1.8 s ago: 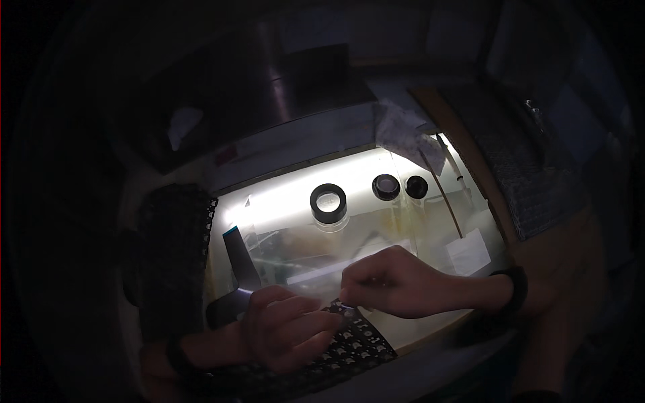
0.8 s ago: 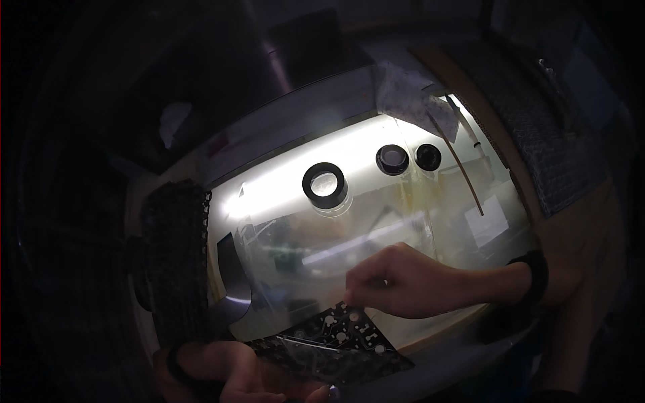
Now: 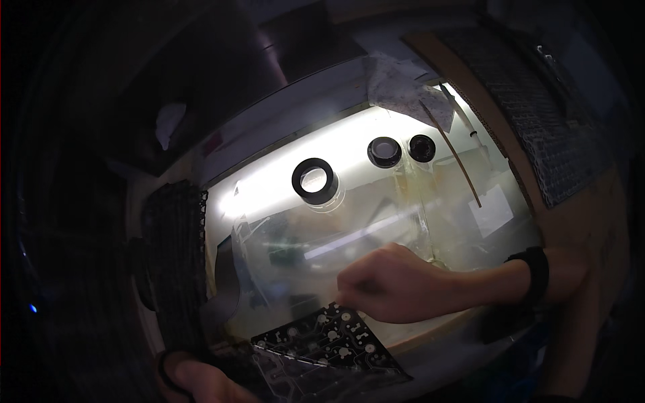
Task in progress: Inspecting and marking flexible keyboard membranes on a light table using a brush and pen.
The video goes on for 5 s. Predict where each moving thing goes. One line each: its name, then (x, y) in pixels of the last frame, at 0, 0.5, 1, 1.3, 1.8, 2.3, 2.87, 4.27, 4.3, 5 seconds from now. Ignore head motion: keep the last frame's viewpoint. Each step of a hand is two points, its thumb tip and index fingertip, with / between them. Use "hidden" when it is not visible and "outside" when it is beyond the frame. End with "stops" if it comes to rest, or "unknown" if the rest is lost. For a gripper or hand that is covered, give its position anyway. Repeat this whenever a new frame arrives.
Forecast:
thin wooden-handled brush: (457, 156) (457, 156) (457, 156) (455, 162) (461, 147) (370, 73) (378, 155) (386, 136) (385, 137) (362, 160)
black keyboard membrane with ribbon cable: (307, 359) (311, 345) (310, 336) (319, 331) (320, 325) (320, 326) (321, 325) stops
left hand: outside (313, 355)/(308, 345) (325, 361)/(344, 336) (326, 365)/(343, 344) (322, 363)/(339, 344) (321, 362)/(340, 347) (326, 361)/(337, 349) (330, 357)/(344, 350) stops
right hand: (339, 297)/(355, 300) (335, 260)/(349, 265) (437, 115)/(439, 99) (445, 114)/(440, 105) (461, 103)/(448, 98) (427, 58)/(423, 73) (398, 158)/(382, 130) (396, 152)/(395, 149) (396, 152)/(395, 149) (397, 160)/(377, 128)

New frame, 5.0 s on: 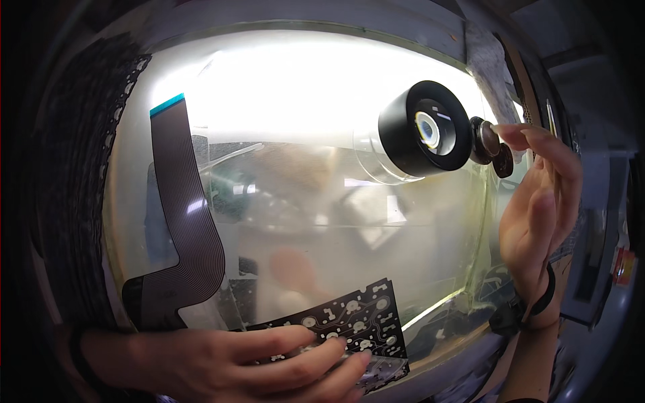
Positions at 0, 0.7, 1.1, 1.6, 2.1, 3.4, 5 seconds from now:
thin wooden-handled brush: (556, 186) (566, 198) (567, 193) (572, 176) (569, 155) (575, 203) (499, 324)
left hand: (328, 400)/(352, 389) (336, 398)/(358, 391) (340, 396)/(359, 388) (322, 402)/(348, 392) (312, 395)/(346, 389) (310, 401)/(340, 391) (326, 401)/(350, 391)
right hand: (541, 192)/(522, 128) (542, 174)/(513, 124) (537, 170)/(509, 138) (515, 141)/(521, 130) (496, 133)/(500, 139) (520, 166)/(517, 150) (412, 309)/(441, 316)

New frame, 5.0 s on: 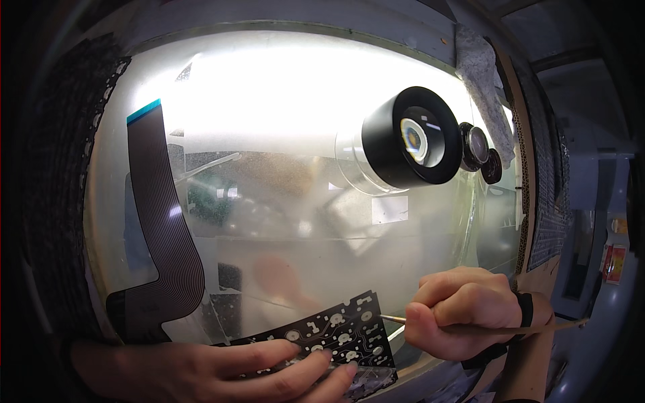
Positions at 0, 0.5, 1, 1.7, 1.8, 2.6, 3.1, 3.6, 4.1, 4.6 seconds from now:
thin wooden-handled brush: (489, 329) (488, 331) (486, 332) (492, 329) (490, 327) (489, 330) (494, 314) (536, 256) (524, 256) (522, 251)
right hand: (400, 317)/(429, 324) (398, 318)/(430, 323) (396, 319)/(428, 324) (402, 319)/(434, 324) (404, 316)/(434, 322) (398, 319)/(428, 326) (416, 327)/(447, 306) (537, 215)/(481, 215) (508, 189)/(476, 187) (493, 184)/(474, 179)

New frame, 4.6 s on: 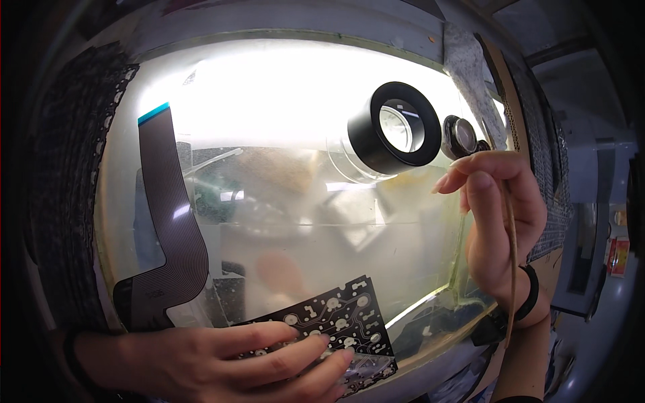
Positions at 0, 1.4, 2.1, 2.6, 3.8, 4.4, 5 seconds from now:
thin wooden-handled brush: (512, 240) (472, 286) hidden hidden hidden hidden hidden
black magnifying loupe with clear base: (390, 131) (391, 331) (362, 292) (346, 285) (354, 288) (363, 276) (348, 286)
black keyboard membrane with ribbon cable: (304, 345) (301, 353) (302, 355) (318, 355) hidden hidden hidden
left hand: (304, 397)/(330, 384) (323, 401)/(343, 392) (326, 397)/(351, 383) (338, 391)/(350, 379) (356, 397)/(358, 380) (368, 393)/(369, 377) outside/(344, 400)
right hand: (480, 176)/(462, 172) (405, 356)/(394, 347) (396, 358)/(399, 320) (391, 361)/(391, 319) (402, 348)/(402, 307) (408, 344)/(408, 299) (392, 353)/(390, 309)

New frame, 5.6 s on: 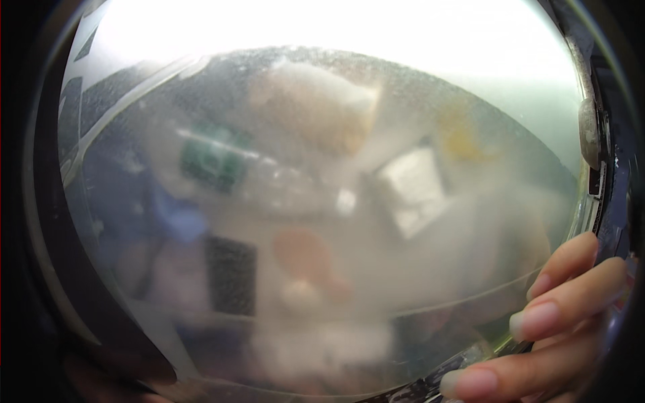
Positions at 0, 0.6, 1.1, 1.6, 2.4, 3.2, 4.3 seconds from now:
black magnifying loupe with clear base: (462, 381) (454, 389) (447, 390) (424, 397) (477, 366) (383, 375) (399, 381)
black keyboard membrane with ribbon cable: hidden hidden outside (267, 398) (198, 398) (271, 385) (276, 388)
right hand: outside/(504, 388) outside outside outside (451, 362)/(482, 312) unknown

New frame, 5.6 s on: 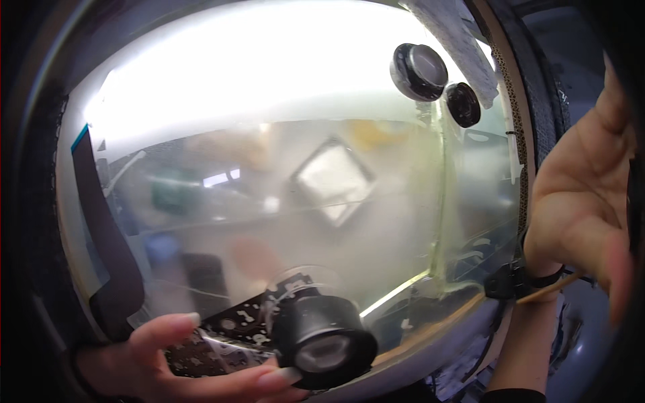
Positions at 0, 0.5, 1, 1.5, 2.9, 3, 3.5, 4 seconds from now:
thin wooden-handled brush: (549, 289) (563, 360) (561, 336) (538, 373) (519, 148) (504, 127) (460, 211) (473, 226)
black magnifying loupe with clear base: (319, 332) (326, 331) (324, 327) (315, 331) (359, 335) (353, 330) stops
black keyboard membrane with ribbon cable: (242, 341) (242, 343) (241, 336) (230, 340) (250, 352) (244, 351) (254, 360) (261, 358)
left hand: (271, 396)/(291, 387) (249, 374)/(305, 378) (235, 363)/(283, 375) (229, 372)/(281, 380) (309, 399)/(315, 380) outside/(329, 372) outside/(319, 394) outside/(325, 402)

